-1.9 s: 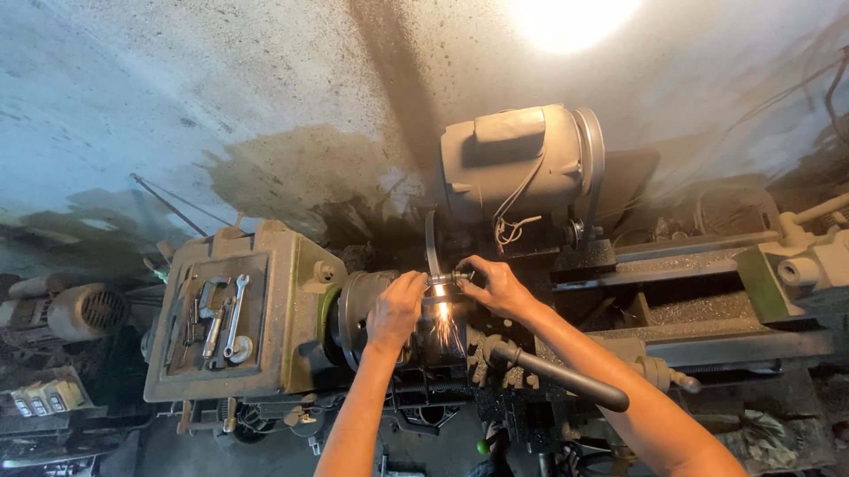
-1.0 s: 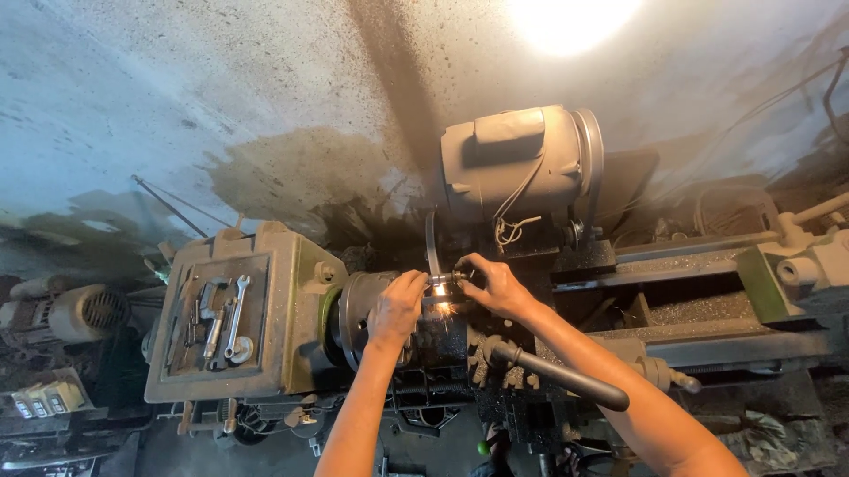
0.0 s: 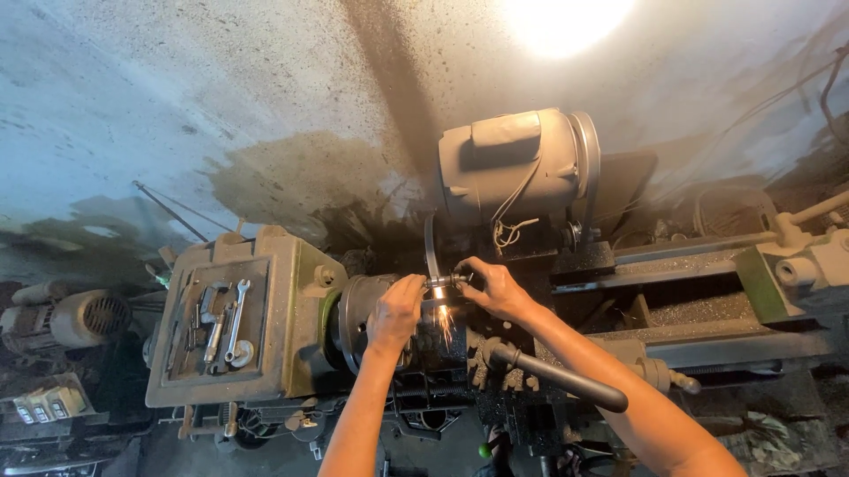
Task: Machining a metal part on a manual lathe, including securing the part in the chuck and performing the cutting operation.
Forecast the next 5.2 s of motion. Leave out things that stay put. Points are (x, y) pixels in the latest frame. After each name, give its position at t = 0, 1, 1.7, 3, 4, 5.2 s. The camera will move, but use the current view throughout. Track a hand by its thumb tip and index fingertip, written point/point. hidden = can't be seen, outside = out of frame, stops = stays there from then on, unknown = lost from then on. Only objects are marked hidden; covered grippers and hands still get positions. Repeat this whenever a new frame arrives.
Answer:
small steel camshaft: (444, 281) (445, 281) (446, 291) (438, 299) (436, 299) (467, 298)
left hand: (426, 292)/(424, 279) (422, 293)/(425, 278) (425, 300)/(423, 289) (419, 306)/(419, 294) (308, 431)/(286, 441) (460, 306)/(461, 291)
right hand: (458, 287)/(457, 272) (458, 286)/(458, 274) (461, 299)/(456, 284) (461, 308)/(455, 284) (460, 306)/(458, 288) (472, 309)/(472, 285)

